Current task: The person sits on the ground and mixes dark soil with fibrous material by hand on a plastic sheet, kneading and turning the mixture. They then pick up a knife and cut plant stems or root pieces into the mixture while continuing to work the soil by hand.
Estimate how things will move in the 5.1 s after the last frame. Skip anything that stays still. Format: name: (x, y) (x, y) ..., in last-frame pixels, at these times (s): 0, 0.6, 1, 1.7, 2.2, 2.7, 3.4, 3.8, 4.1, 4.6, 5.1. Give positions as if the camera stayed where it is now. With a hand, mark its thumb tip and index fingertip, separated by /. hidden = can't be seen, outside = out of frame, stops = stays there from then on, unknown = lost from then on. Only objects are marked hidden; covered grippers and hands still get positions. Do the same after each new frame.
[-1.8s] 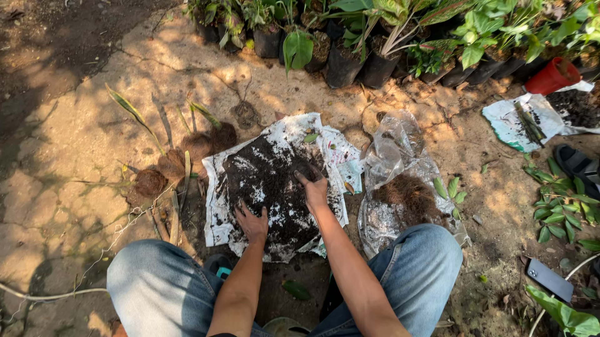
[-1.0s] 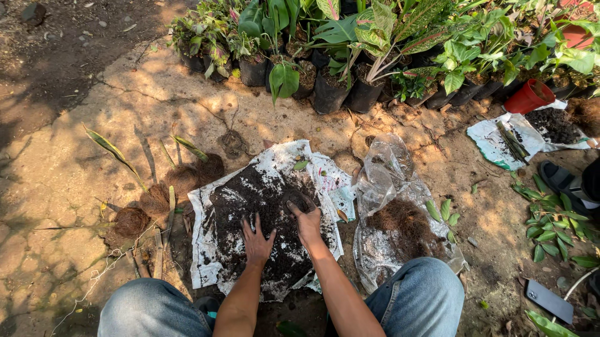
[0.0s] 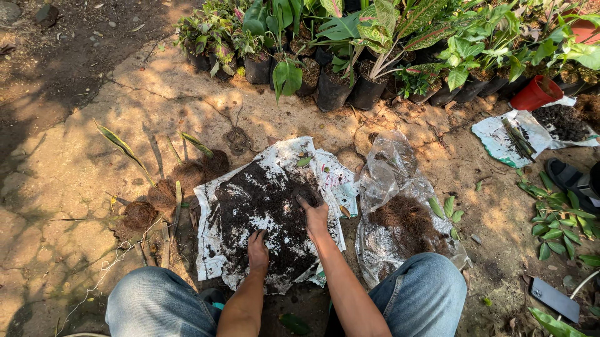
left hand: (260, 244)/(265, 228) (253, 234)/(247, 225) (256, 238)/(253, 230) (233, 226)/(246, 239) (245, 217)/(257, 230) (251, 213)/(259, 225) (264, 215)/(264, 203) (268, 223)/(265, 205) (251, 194)/(260, 199) (248, 203)/(257, 213) (265, 192)/(260, 177)

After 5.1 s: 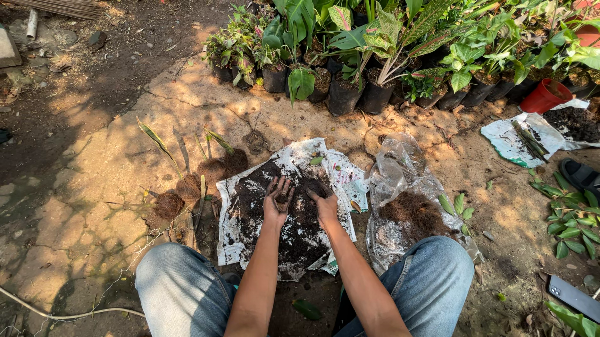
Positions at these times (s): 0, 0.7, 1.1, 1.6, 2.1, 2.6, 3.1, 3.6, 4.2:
left hand: (281, 188)/(276, 175) (278, 183)/(280, 169) (284, 181)/(288, 167) (286, 180)/(290, 169) (276, 179)/(287, 170) (308, 185)/(306, 183) (310, 186)/(308, 181) (310, 189)/(304, 184) (312, 185)/(308, 176)
right hand: (308, 192)/(312, 184) (308, 189)/(309, 184) (303, 191)/(303, 184) (297, 196)/(301, 185) (296, 198)/(297, 189) (306, 188)/(310, 181) (311, 187)/(312, 179) (313, 186)/(314, 182) (312, 183)/(313, 176)

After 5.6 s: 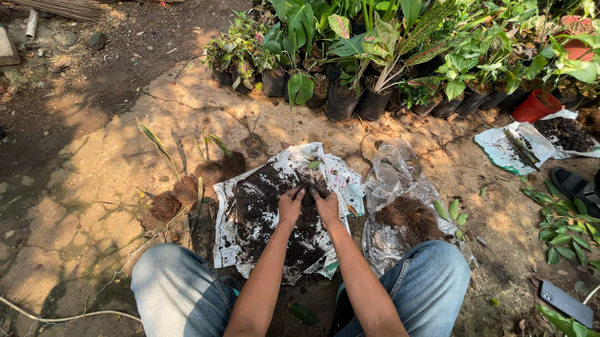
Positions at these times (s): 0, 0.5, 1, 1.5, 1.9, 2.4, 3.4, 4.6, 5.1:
left hand: (303, 189)/(300, 187) (308, 193)/(307, 190) (307, 193)/(300, 191) (302, 181)/(300, 185) (307, 185)/(303, 183) (304, 187)/(302, 186) (299, 182)/(298, 181) (302, 177)/(305, 177) (302, 184)/(304, 182)
right hand: (311, 188)/(312, 186) (313, 188)/(311, 183) (310, 191)/(312, 184) (314, 187)/(316, 178) (315, 183)/(317, 178) (310, 188)/(311, 183) (306, 189)/(309, 180) (318, 180)/(318, 175) (313, 188)/(314, 185)

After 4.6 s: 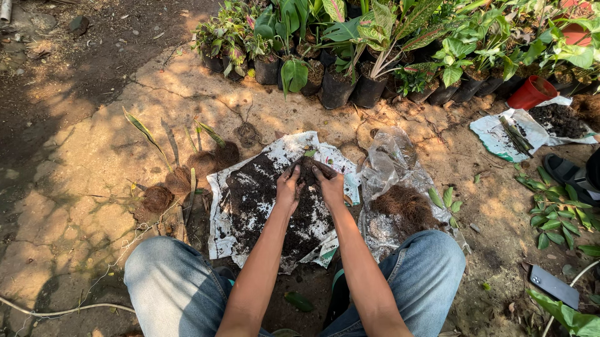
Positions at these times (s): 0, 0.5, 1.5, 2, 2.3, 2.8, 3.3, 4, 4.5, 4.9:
dark soil clump: (308, 171) (306, 177) (297, 181) (296, 186) (299, 187) (290, 185) (292, 194) (288, 194) (286, 200) (288, 189)
left hand: (297, 167)/(300, 167) (297, 174)/(300, 172) (283, 169)/(288, 166) (284, 173)/(290, 177) (289, 175)/(297, 178) (280, 171)/(288, 171) (282, 181)/(291, 179) (275, 180)/(288, 180) (282, 183)/(291, 182) (280, 172)/(292, 178)
right hand: (313, 170)/(313, 164) (308, 178)/(310, 174) (305, 175)/(301, 167) (292, 189)/(294, 176) (295, 191)/(300, 177) (292, 192)/(292, 180) (289, 197)/(286, 185) (291, 204)/(282, 186) (287, 207)/(284, 190) (290, 197)/(285, 181)

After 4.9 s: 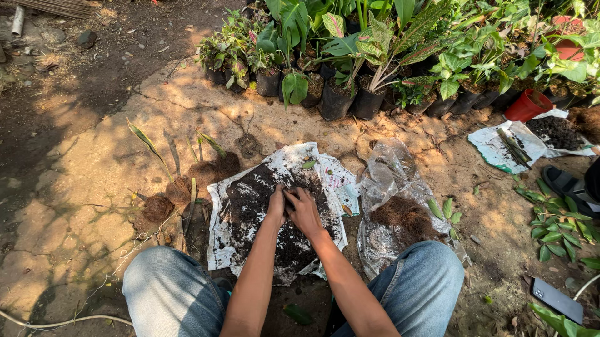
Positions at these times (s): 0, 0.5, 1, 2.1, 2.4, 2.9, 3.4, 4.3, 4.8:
left hand: (281, 182)/(292, 188) (275, 186)/(290, 194) (275, 186)/(293, 193) (277, 188)/(283, 205) (281, 191)/(287, 209) (276, 183)/(290, 203) (286, 185)/(292, 203) (291, 189)/(289, 200) (289, 187)/(279, 195)
right hand: (290, 207)/(285, 192) (287, 214)/(283, 195) (288, 212)/(287, 194) (320, 181)/(317, 176) (308, 197)/(308, 191) (290, 205)/(289, 196) (296, 200)/(295, 196) (298, 194)/(298, 193) (298, 194)/(298, 194)

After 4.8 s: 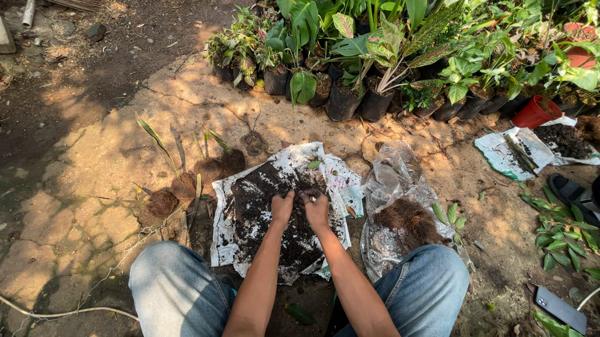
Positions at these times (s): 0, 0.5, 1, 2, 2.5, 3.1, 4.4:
dark soil clump: (299, 199) (302, 198) (301, 196) (272, 205) (286, 204) (288, 205) (291, 212)
left hand: (293, 186)/(283, 194) (299, 189)/(293, 197) (295, 190)/(283, 195) (272, 195)/(272, 204) (286, 190)/(291, 190) (280, 187)/(294, 192) (283, 190)/(290, 196)
right hand: (302, 194)/(302, 193) (305, 193)/(305, 191) (310, 190)/(310, 189) (330, 191)/(331, 189) (319, 200)/(321, 197) (290, 215)/(286, 198) (290, 219)/(288, 202)

